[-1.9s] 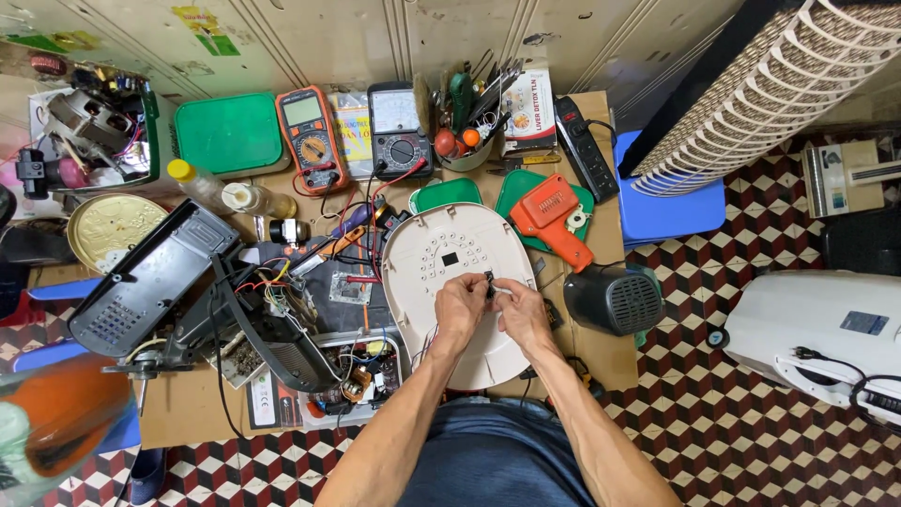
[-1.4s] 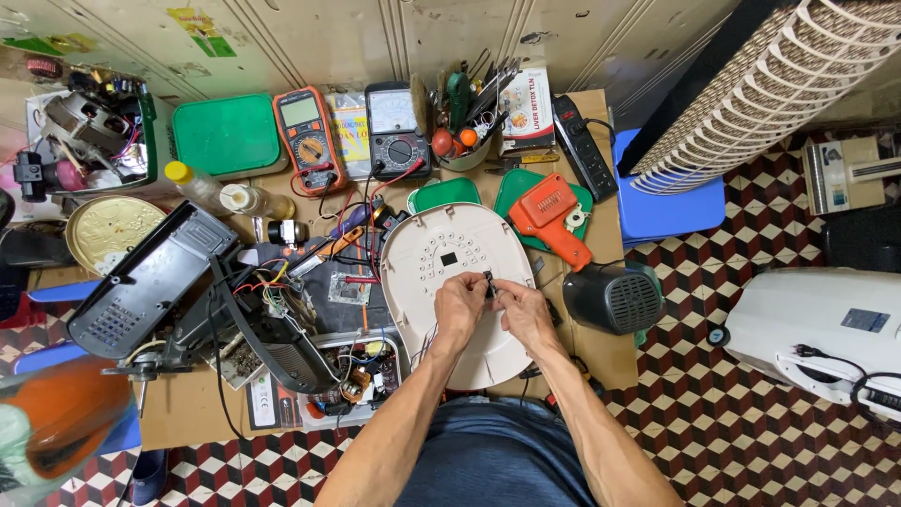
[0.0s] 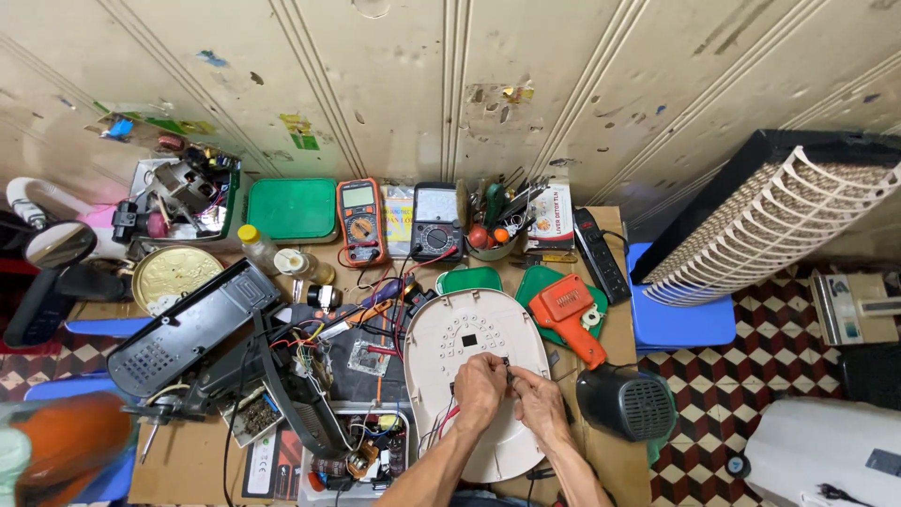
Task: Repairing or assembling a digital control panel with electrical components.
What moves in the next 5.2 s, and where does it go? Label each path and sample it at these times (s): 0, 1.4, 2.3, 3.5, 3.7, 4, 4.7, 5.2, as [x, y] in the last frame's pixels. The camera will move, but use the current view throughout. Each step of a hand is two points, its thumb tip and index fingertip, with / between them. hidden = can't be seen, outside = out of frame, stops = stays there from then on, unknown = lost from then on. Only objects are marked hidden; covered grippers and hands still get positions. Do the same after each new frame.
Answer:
cream oval control panel cover: [474, 380] [474, 380] [472, 384] [506, 403] stops
small black switch with wires: hidden hidden [447, 392] [469, 416] stops
left hand: [500, 366]/[499, 365] [449, 358]/[453, 354] [421, 348]/[388, 329] [405, 348]/[427, 346] [403, 347]/[424, 344] [408, 342]/[430, 344] [404, 348]/[424, 350] [408, 343]/[421, 333]
right hand: [516, 383]/[510, 371] [481, 430]/[476, 408] [527, 374]/[525, 362] [593, 367]/[555, 354] stops

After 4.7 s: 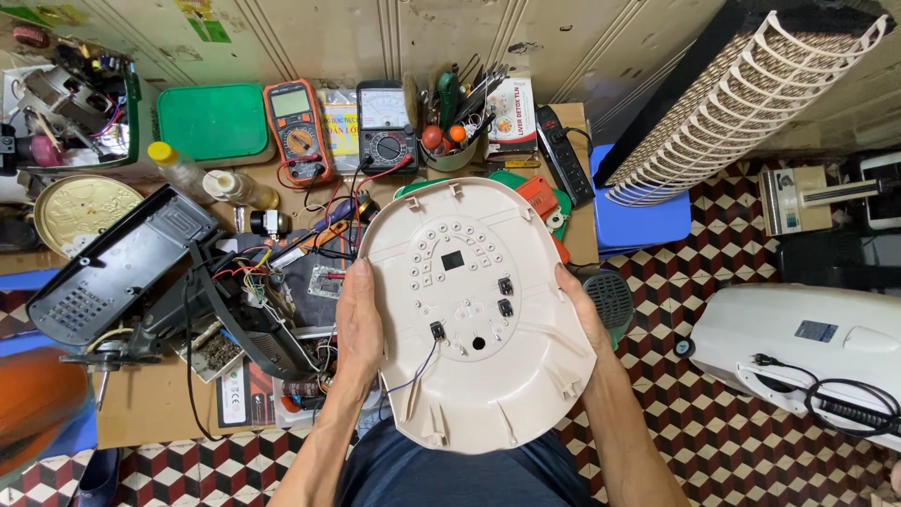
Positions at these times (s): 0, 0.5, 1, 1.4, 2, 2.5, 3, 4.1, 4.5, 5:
cream oval control panel cover: [473, 314] [477, 312] [475, 313] [475, 315] [485, 293] [472, 291] [459, 289] stops
black multimeter probe: hidden hidden hidden hidden hidden [350, 281] [433, 299] [464, 277] stops
small black switch with wires: [436, 331] [441, 327] [438, 329] [438, 330] [451, 309] [444, 307] hidden hidden hidden hidden
left hand: [359, 266]/[385, 267] [363, 261]/[379, 250] [362, 264]/[385, 266] [362, 264]/[376, 253] [336, 255]/[356, 251] [361, 297]/[333, 296] [422, 336]/[421, 323] [468, 269]/[470, 265] stops
right hand: [558, 268]/[523, 263] [564, 270]/[527, 264] [560, 265]/[522, 259] [559, 268]/[522, 262] [546, 260]/[529, 245] [519, 261]/[512, 247] [439, 296]/[417, 302] [493, 284]/[487, 270] stops

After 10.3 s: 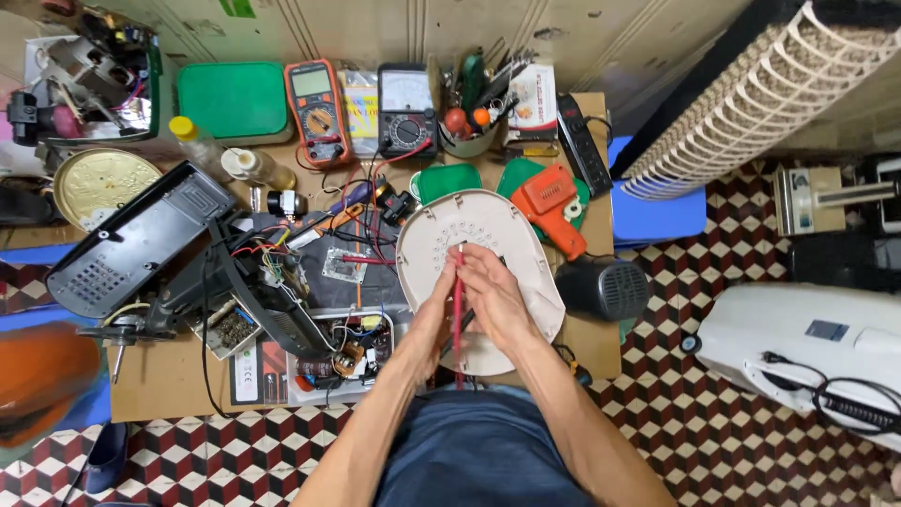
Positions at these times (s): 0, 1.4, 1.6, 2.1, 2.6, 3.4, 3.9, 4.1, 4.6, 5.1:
cream oval control panel cover: [476, 282] [485, 279] [478, 279] [516, 297] [544, 316] [524, 309] [470, 332] [444, 337] [427, 356] [418, 363]
black multimeter probe: [460, 327] [339, 269] stops
red multimeter probe: [458, 299] [354, 265] stops
small black switch with wires: hidden [455, 295] [454, 295] [476, 289] [503, 291] hidden hidden hidden hidden hidden
left hand: [446, 267]/[474, 295] [458, 311]/[453, 293] [455, 307]/[452, 288] [476, 304]/[472, 285] [493, 297]/[496, 286] [483, 286]/[484, 278] [470, 290]/[477, 271] [475, 291]/[481, 271] [438, 294]/[446, 279] [416, 312]/[424, 297]
right hand: [471, 266]/[467, 247] [538, 391]/[569, 348] [511, 407]/[554, 365] [530, 425]/[571, 373] [602, 402]/[608, 383] [564, 394]/[579, 384] [482, 430]/[510, 415] [441, 457]/[436, 406] [518, 291]/[525, 263] [520, 290]/[505, 257]

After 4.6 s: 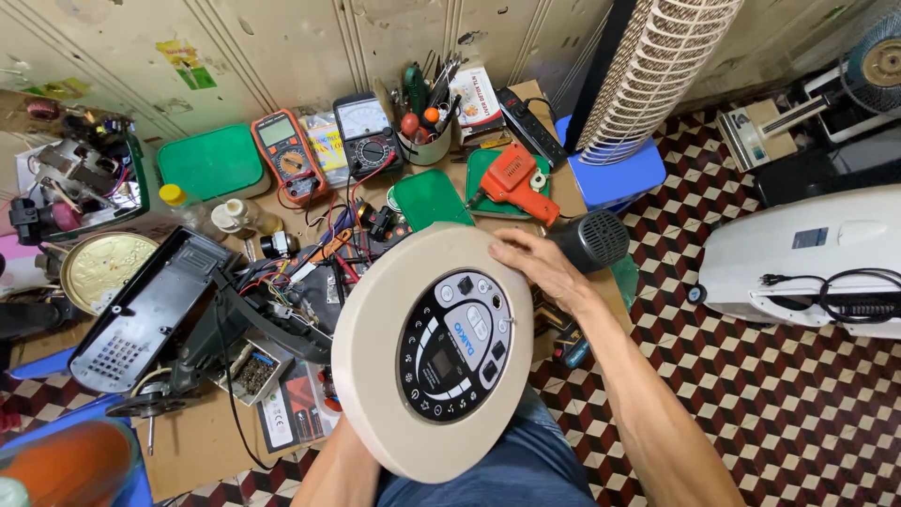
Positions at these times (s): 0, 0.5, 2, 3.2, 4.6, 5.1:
cream oval control panel cover: [435, 349] [431, 357] [431, 362] [396, 311] [404, 323] [406, 324]
left hand: [429, 283]/[433, 269] [414, 307]/[418, 293] [413, 323]/[417, 308] [377, 356]/[378, 340] [373, 353]/[374, 337] [379, 350]/[381, 334]
right hand: [494, 251]/[497, 234] [495, 248]/[478, 233] [495, 251]/[484, 244] [471, 292]/[464, 284] [480, 306]/[477, 276] [480, 302]/[478, 276]

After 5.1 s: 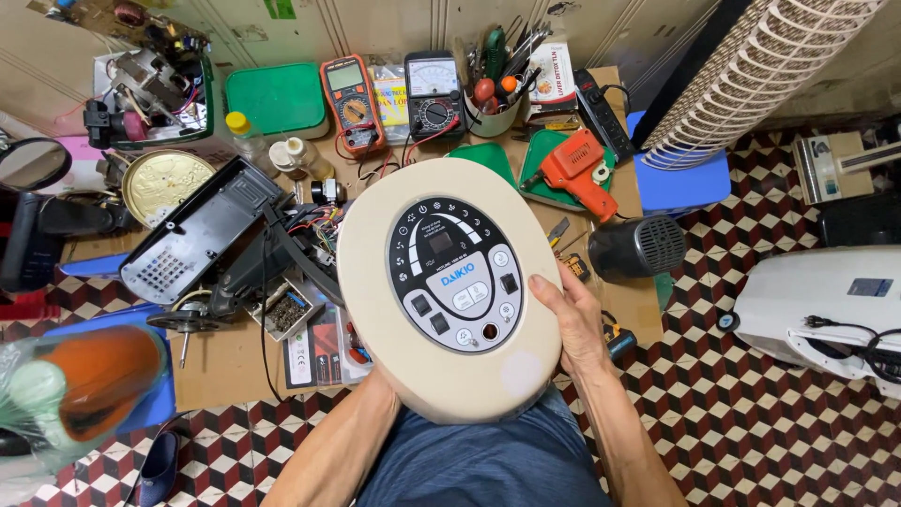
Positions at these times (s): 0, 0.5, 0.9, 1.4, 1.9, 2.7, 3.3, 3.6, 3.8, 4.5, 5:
cream oval control panel cover: [450, 289] [451, 283] [467, 316] [465, 314] [482, 297] [513, 305] [549, 261] [546, 247] [565, 233] [542, 238] [537, 238]
small black switch with wires: hidden hidden hidden hidden hidden [544, 259] [569, 258] [579, 258] [586, 257] [578, 261] [576, 259]
left hand: [416, 309]/[419, 294] [433, 304]/[438, 289] [448, 300]/[453, 285] [457, 294]/[461, 279] [491, 273]/[495, 256] [533, 273]/[538, 253] [549, 290]/[562, 280] [565, 277]/[573, 245] [567, 283]/[561, 268] [571, 260]/[576, 271] [571, 259]/[573, 269]
right hand: [536, 279]/[534, 253] [549, 258]/[541, 227] [559, 247]/[546, 214] [541, 249]/[537, 209] [550, 241]/[550, 217] [604, 249]/[560, 246] [550, 264]/[598, 217] [613, 262]/[621, 245] [627, 268]/[629, 249] [610, 287]/[625, 258] [607, 282]/[623, 259]

